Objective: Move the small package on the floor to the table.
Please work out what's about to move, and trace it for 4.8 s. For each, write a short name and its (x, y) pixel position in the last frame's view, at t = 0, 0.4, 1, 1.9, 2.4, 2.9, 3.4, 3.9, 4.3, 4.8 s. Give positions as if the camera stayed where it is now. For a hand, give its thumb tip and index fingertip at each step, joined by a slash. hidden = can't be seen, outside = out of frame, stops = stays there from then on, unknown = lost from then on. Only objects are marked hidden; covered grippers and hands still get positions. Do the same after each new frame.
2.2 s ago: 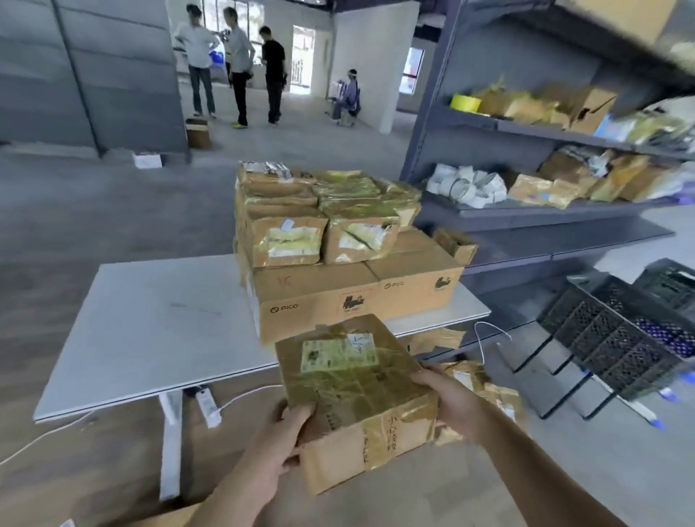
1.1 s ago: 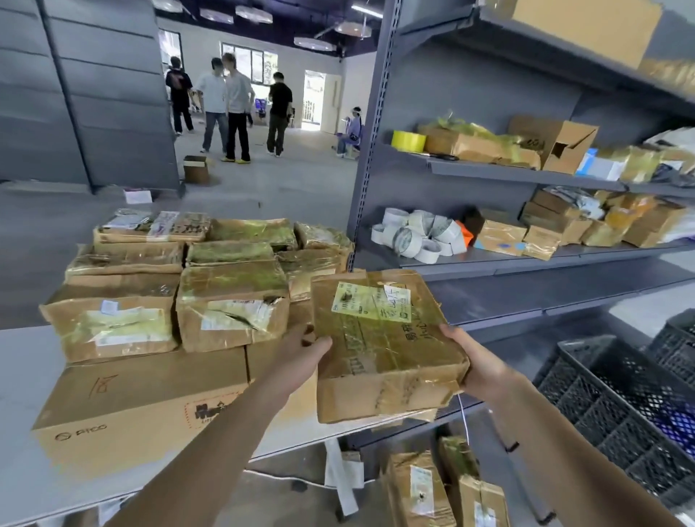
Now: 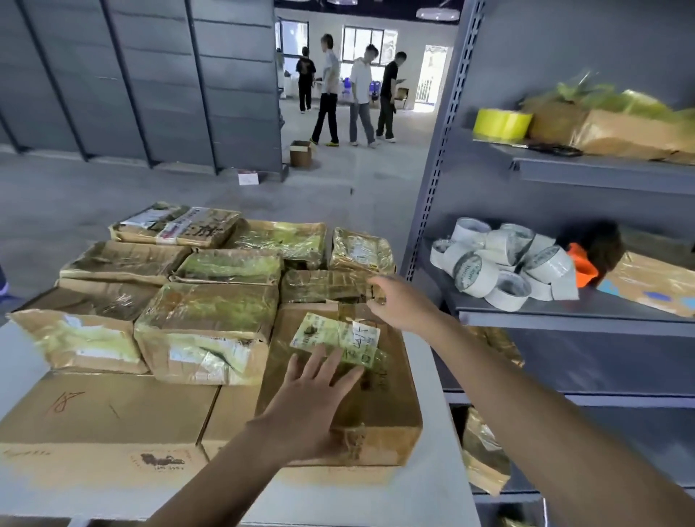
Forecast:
large taped cardboard box with green label: (342, 380) (337, 371) (342, 366) (336, 325) (331, 341) (357, 332) (335, 320) (341, 332) stops
taped parcel with pale label and red sticker: (326, 287) (319, 288) (354, 265) (386, 241) (346, 261) (274, 329) (265, 385) (184, 401) (121, 372) (109, 367)
left hand: (346, 432)/(363, 357) (353, 434)/(373, 368) (357, 425)/(392, 374) (343, 371)/(371, 325) (307, 250)/(278, 221) (240, 296)/(248, 301) (221, 359)/(229, 354) (111, 371)/(129, 361) (19, 358)/(39, 344) outside/(11, 340)
right hand: (367, 296)/(367, 277) (353, 300)/(343, 273) (377, 263)/(377, 237) (412, 240)/(417, 212) (382, 243)/(385, 216) (347, 338)/(344, 315) (335, 346)/(321, 323) (169, 382)/(210, 381) (94, 409)/(125, 394) (98, 398)/(111, 393)

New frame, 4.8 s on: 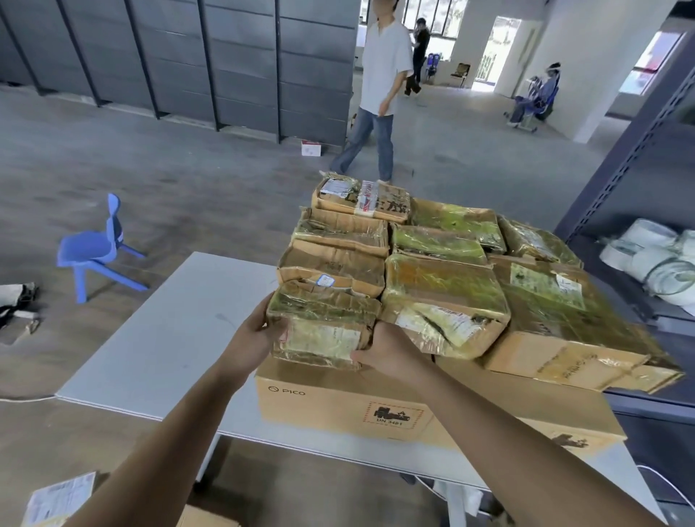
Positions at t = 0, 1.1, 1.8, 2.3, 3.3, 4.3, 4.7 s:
crumpled parcel with yellow tape: hidden hidden outside outside outside (122, 449) (300, 474)
left hand: (284, 324)/(289, 293) (262, 372)/(244, 341) outside outside outside outside outside
right hand: (352, 354)/(373, 352) (353, 369)/(373, 375) outside/(221, 515) outside outside (33, 517)/(100, 440) outside/(331, 457)

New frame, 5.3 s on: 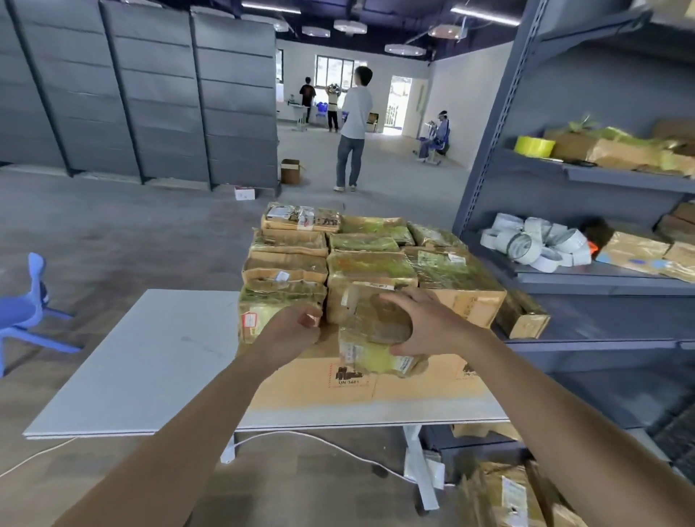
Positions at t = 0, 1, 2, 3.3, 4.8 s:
crumpled parcel with yellow tape: (377, 329) (353, 323) (381, 291) (368, 316) (360, 318)
left hand: (320, 329)/(324, 319) (330, 332)/(323, 290) (388, 292)/(363, 277) (362, 315)/(359, 295) (319, 321)/(316, 296)
right hand: (385, 351)/(378, 293) (369, 336)/(356, 292) (408, 301)/(407, 275) (391, 319)/(382, 305) (385, 339)/(403, 309)

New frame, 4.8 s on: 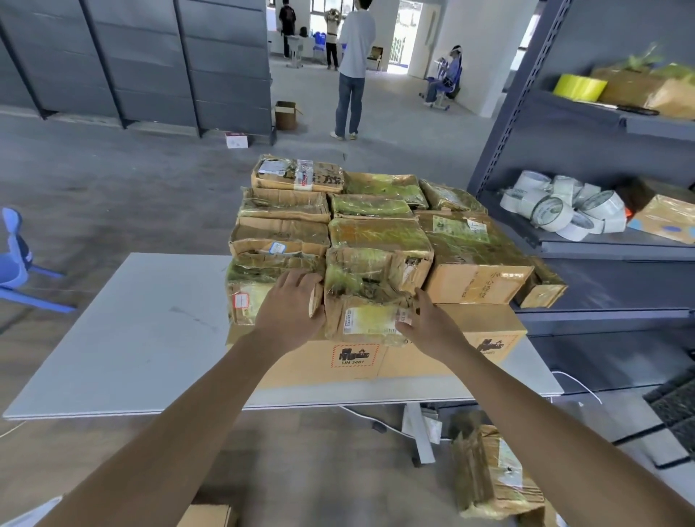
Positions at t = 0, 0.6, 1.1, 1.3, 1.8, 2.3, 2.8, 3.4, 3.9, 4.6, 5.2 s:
brown box with red-stamped label: hidden outside outside outside outside outside outside outside outside outside (287, 461)
left hand: (322, 304)/(318, 273) (314, 386)/(309, 353) outside/(90, 524) outside outside outside outside outside outside outside (253, 492)/(223, 421)
right hand: (396, 321)/(417, 286) (396, 367)/(413, 336) (253, 467)/(265, 435) (139, 513)/(157, 480) outside (49, 514)/(70, 510) (88, 523)/(107, 522) outside (59, 520)/(75, 499) (21, 451)/(51, 444) (336, 434)/(376, 362)

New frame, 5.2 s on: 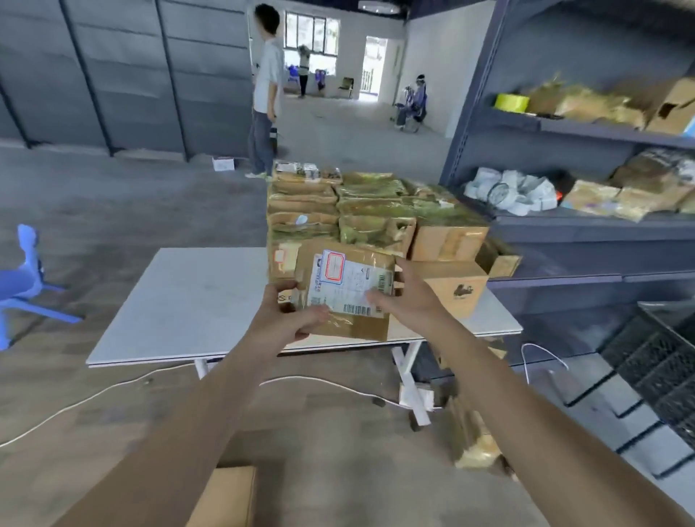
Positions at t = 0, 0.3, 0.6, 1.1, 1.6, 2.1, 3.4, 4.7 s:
brown box with red-stamped label: (345, 290) (437, 273) (469, 247) (457, 230) (435, 237) (433, 240) (429, 248) (429, 248)
left hand: (327, 310)/(301, 284) (418, 296)/(403, 249) (444, 268)/(450, 227) (420, 245)/(413, 214) (412, 245)/(406, 218) (410, 250)/(399, 222) (425, 259)/(423, 238) (92, 482)/(77, 462)
right hand: (367, 290)/(385, 257) (438, 295)/(451, 243) (465, 267)/(481, 208) (462, 247)/(471, 212) (434, 252)/(438, 218) (438, 259)/(444, 242) (450, 273)/(449, 272) (171, 435)/(178, 425)

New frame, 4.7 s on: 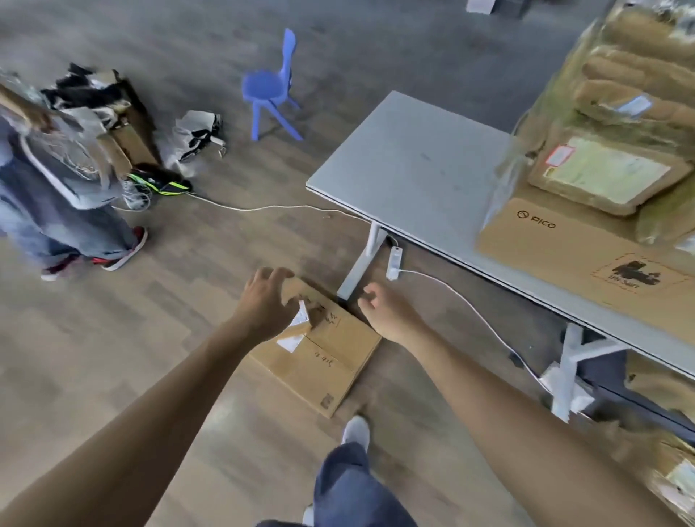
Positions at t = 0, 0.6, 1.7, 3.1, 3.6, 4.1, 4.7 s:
small box with white label and yellow corner sticker: (299, 317) (299, 317) (296, 344) (305, 351) (305, 351) hidden hidden
small box with 247 label: hidden (307, 304) (307, 304) (301, 274) (432, 261) outside outside
left hand: (296, 300)/(290, 274) (270, 316)/(261, 311) (284, 334)/(281, 340) (285, 280)/(283, 271) (401, 257)/(403, 234) outside outside
right hand: (359, 297)/(364, 290) (309, 312)/(315, 309) (308, 342)/(307, 331) (318, 273)/(330, 293) (464, 290)/(481, 262) outside outside

